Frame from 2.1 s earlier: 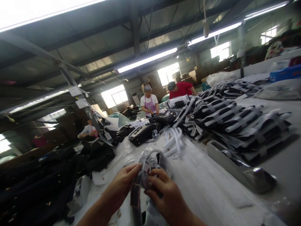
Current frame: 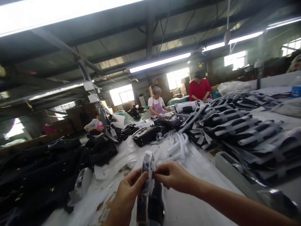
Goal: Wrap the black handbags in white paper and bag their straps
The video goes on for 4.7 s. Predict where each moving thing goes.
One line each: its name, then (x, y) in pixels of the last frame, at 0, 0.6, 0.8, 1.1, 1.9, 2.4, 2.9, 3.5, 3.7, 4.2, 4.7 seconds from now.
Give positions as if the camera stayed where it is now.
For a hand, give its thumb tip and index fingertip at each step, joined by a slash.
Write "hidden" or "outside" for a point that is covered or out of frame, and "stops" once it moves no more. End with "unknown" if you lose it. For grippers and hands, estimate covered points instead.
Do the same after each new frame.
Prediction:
black handbag with plastic-wrapped strap: (150, 196) (148, 197) (148, 197) (147, 199) (145, 202) (147, 207) (147, 209) (147, 207) (147, 205) (149, 188) (149, 202)
strip of clear tape: (152, 174) (143, 171) (142, 172) (138, 174) (143, 177) (144, 181) (143, 179) (142, 180) hidden hidden hidden
left hand: (148, 171)/(150, 165) (146, 171)/(145, 165) (146, 171)/(143, 164) (142, 174)/(133, 163) (145, 179)/(140, 170) (143, 179)/(141, 171) (144, 178)/(143, 173) (141, 180)/(139, 174) (140, 182)/(139, 171) (148, 189)/(138, 170) (140, 181)/(132, 166)
right hand: (153, 180)/(155, 182) (143, 169)/(146, 176) (144, 170)/(145, 175) (142, 171)/(145, 178) (145, 179)/(144, 177) (143, 182)/(144, 181) (143, 178)/(145, 181) (142, 180)/(145, 180) (141, 179)/(145, 180) (143, 180)/(145, 181) (145, 179)/(142, 180)

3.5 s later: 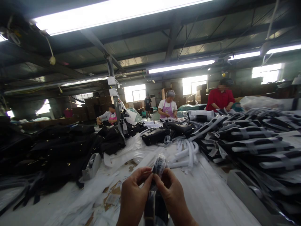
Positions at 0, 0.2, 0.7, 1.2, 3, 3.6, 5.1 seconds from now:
black handbag with plastic-wrapped strap: (157, 200) (156, 198) (160, 182) (160, 195) (163, 187) (161, 193) (161, 188)
strip of clear tape: hidden hidden hidden hidden outside (158, 173) (159, 174)
left hand: (154, 174)/(151, 169) (152, 175)/(151, 165) (160, 183)/(153, 163) (153, 174)/(146, 160) (153, 171)/(150, 167) (162, 176)/(158, 171) (159, 175)/(159, 171)
right hand: (154, 174)/(156, 176) (153, 173)/(155, 175) (154, 174)/(156, 176) (158, 173)/(154, 174) outside (159, 174)/(163, 184) (161, 179)/(159, 183)

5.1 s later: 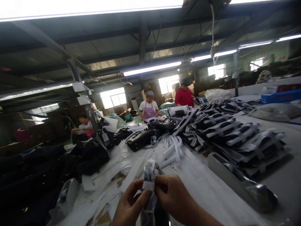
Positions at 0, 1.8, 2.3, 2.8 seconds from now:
black handbag with plastic-wrapped strap: (152, 202) hidden (162, 215) (162, 215)
small clear protective film piece: hidden (98, 219) (103, 175) (135, 186)
left hand: (148, 188)/(148, 181) (103, 205)/(100, 206) (106, 162)/(106, 166) (138, 174)/(135, 179)

